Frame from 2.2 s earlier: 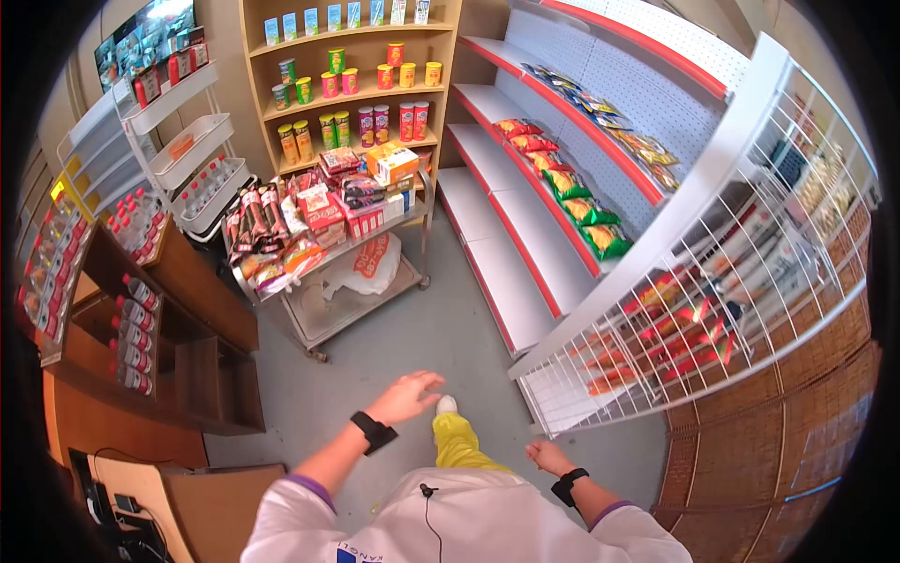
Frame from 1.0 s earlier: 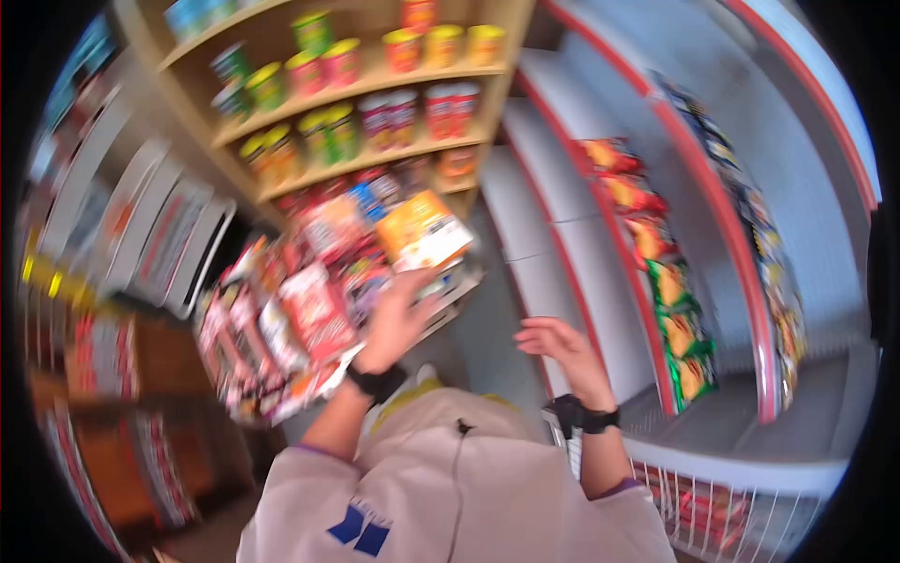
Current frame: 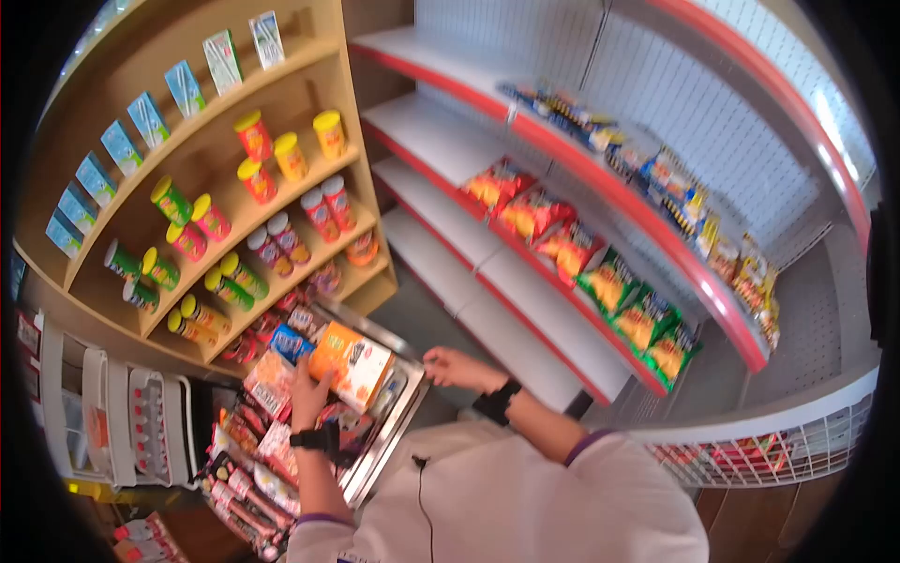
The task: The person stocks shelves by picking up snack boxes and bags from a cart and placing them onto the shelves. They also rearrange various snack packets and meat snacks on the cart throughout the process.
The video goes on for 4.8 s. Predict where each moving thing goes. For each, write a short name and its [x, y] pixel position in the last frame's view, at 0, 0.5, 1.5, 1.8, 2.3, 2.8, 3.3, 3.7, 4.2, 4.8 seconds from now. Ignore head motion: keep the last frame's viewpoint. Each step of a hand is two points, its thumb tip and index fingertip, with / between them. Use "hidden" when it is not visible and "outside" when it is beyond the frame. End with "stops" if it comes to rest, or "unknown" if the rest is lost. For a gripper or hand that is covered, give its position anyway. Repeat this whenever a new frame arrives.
orange and white snack box: [350, 365] [353, 364] [428, 363] [498, 364] [552, 310] stops
left hand: [328, 374]/[306, 356] [330, 368]/[312, 357] [410, 402]/[388, 388] [436, 425]/[433, 416] [424, 465]/[418, 460] [429, 460]/[422, 455] [421, 461]/[413, 455] [390, 456]/[382, 451] [349, 368]/[322, 349] [352, 380]/[330, 359]
right hand: [425, 367]/[423, 362] [398, 379]/[403, 366] [456, 375]/[468, 335] [510, 372]/[523, 335] [554, 319]/[563, 306] [555, 323]/[565, 306] [559, 326]/[567, 306] [417, 371]/[414, 374] [380, 376]/[381, 383] [390, 386]/[385, 379]

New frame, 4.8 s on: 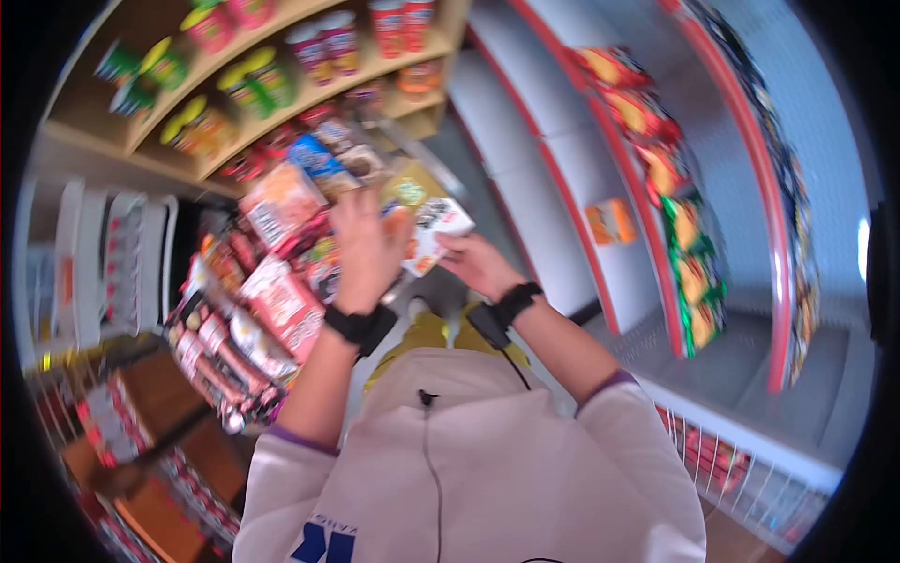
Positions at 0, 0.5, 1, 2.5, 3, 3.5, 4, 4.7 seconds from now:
olive and white snack box: [423, 217] [549, 273] [622, 268] [606, 220] [604, 216] [611, 222] stops
stack of red biscuit packs: [284, 205] [284, 205] [284, 205] [284, 205] [284, 205] [284, 205] [281, 203] [423, 200]
left hand: [402, 219]/[381, 183] [499, 298]/[490, 259] [477, 316]/[472, 293] unknown
right hand: [441, 237]/[433, 226] [574, 270]/[590, 247] [620, 280]/[638, 267] [602, 220]/[613, 212] [605, 212]/[619, 193] [372, 207]/[364, 203] [295, 199]/[301, 198] [471, 196]/[443, 190]

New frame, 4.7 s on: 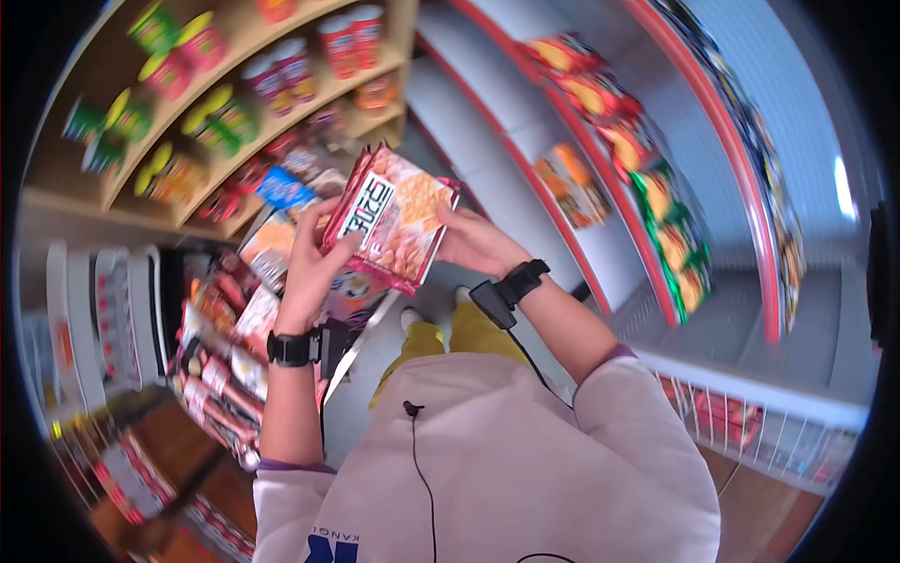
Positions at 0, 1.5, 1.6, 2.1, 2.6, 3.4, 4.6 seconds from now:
stack of red biscuit packs: [392, 217] [598, 245] stops
stack of green biscuit packs: [269, 246] [269, 246] [269, 246] [269, 246] [269, 246] [275, 251] [246, 206]
left hand: [358, 234]/[343, 202] [499, 324]/[492, 313] [501, 323]/[494, 310] [484, 319]/[469, 304] [301, 338]/[282, 327] [312, 411]/[307, 404] [306, 401]/[303, 395]
right hand: [438, 205]/[411, 202] [613, 251]/[599, 246] [612, 250]/[599, 247] [560, 254]/[559, 255] [346, 208]/[342, 209] [279, 245]/[266, 239] [246, 191]/[234, 171]

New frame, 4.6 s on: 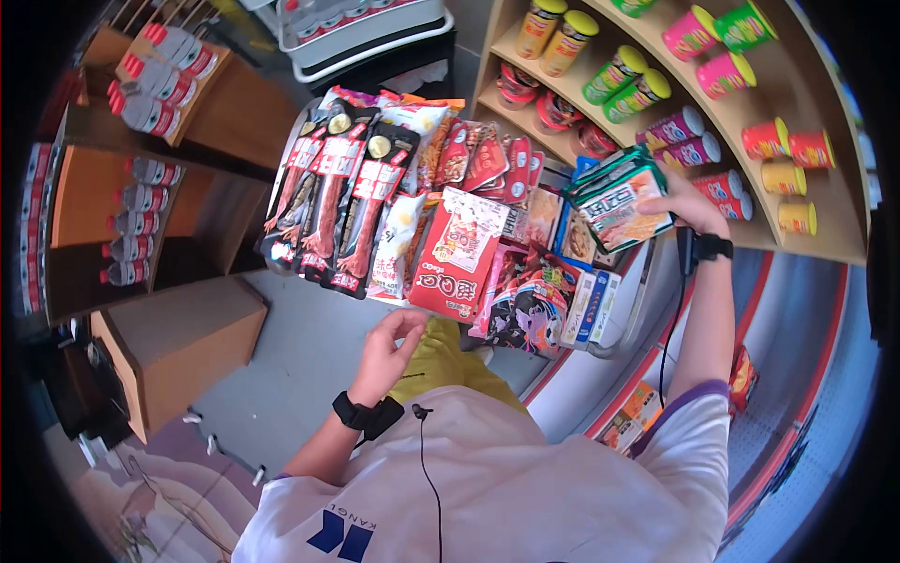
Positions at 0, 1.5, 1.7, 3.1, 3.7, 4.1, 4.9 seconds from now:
stack of green biscuit packs: [620, 201] [564, 486] [557, 480] [564, 487] hidden hidden hidden
left hand: [421, 329]/[422, 319] [527, 489]/[536, 483] [530, 492]/[539, 485] [528, 493]/[538, 486] [445, 441]/[451, 427] [363, 386]/[364, 370] [404, 400]/[400, 379]
right hand: [642, 208]/[637, 165] [564, 504]/[558, 496] [547, 490]/[549, 488] [533, 479]/[528, 480] [595, 288]/[599, 269] [554, 211]/[553, 191] [532, 207]/[525, 187]

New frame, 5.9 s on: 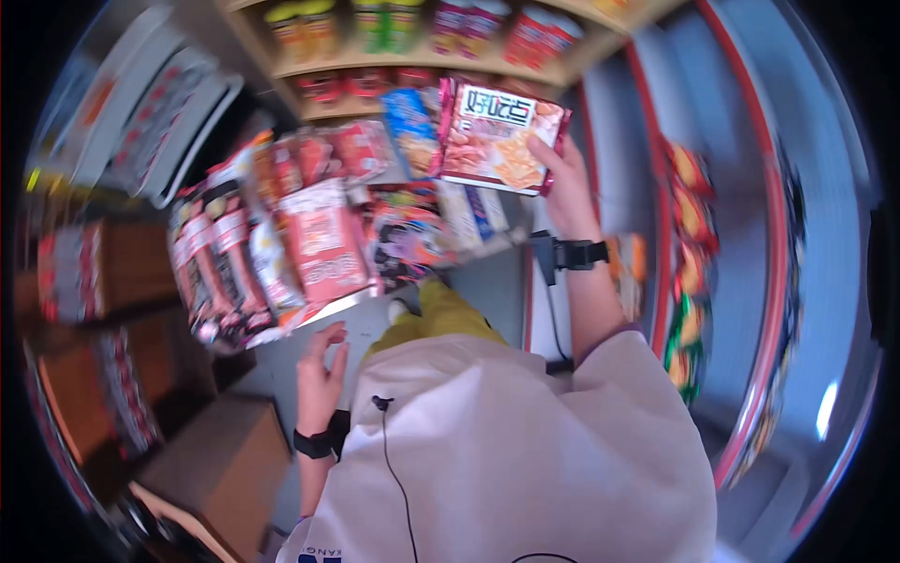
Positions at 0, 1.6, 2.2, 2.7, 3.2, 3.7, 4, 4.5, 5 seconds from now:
red biscuit pack: [501, 137] [610, 332] hidden hidden hidden hidden hidden hidden hidden
large red and white snack box: [323, 242] [323, 242] [323, 242] [323, 244] [325, 239] [271, 205] [371, 165] [597, 194] [625, 174]
left hand: [346, 350]/[343, 328] [497, 410]/[499, 390] [404, 381]/[392, 361] [323, 295]/[332, 292] [309, 284]/[323, 280] [276, 297]/[266, 267] [353, 286]/[303, 220] [553, 255]/[517, 179] [616, 165]/[581, 141]
right hand: [532, 141]/[530, 122] [606, 360]/[612, 355] [527, 242]/[522, 242] [319, 203]/[319, 181] [311, 200]/[322, 179] [319, 125]/[322, 117] [472, 118]/[476, 101] [646, 222]/[651, 206] [657, 208]/[654, 197]

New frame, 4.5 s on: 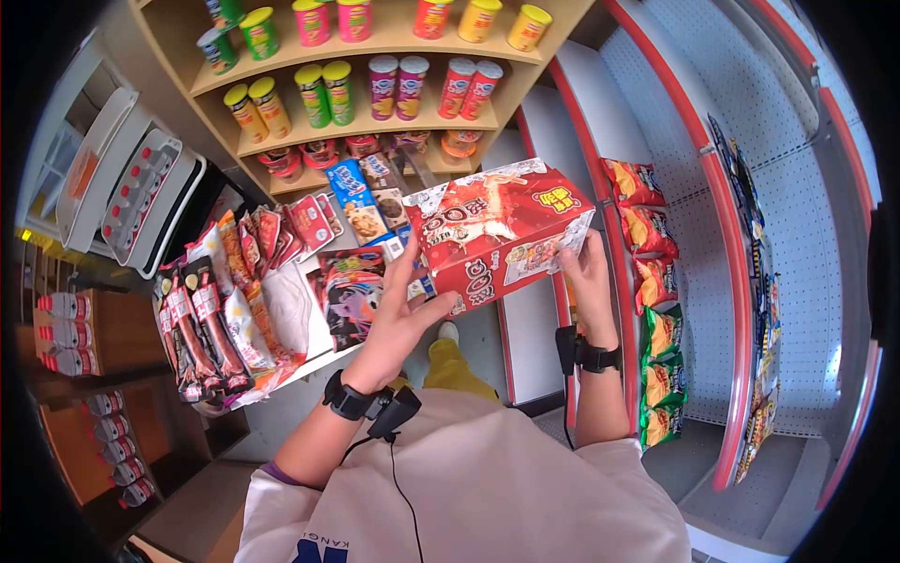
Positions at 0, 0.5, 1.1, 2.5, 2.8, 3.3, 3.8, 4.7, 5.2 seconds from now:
large red and white snack box: [499, 232] [549, 205] [539, 190] [580, 219] [582, 223] stops
left hand: [454, 297]/[418, 234] [533, 198]/[501, 182] [525, 176]/[511, 167] [570, 206]/[569, 188] [574, 210]/[574, 192] [560, 225]/[554, 212] [505, 312]/[503, 298] [314, 311]/[304, 317] [318, 310]/[328, 306]
right hand: [561, 247]/[568, 230] [590, 229]/[588, 219] [566, 224]/[570, 217] [561, 252]/[574, 250] [529, 290]/[547, 282] [522, 328]/[525, 321] [523, 326]/[529, 332] [407, 297]/[400, 291] [379, 305]/[379, 289]

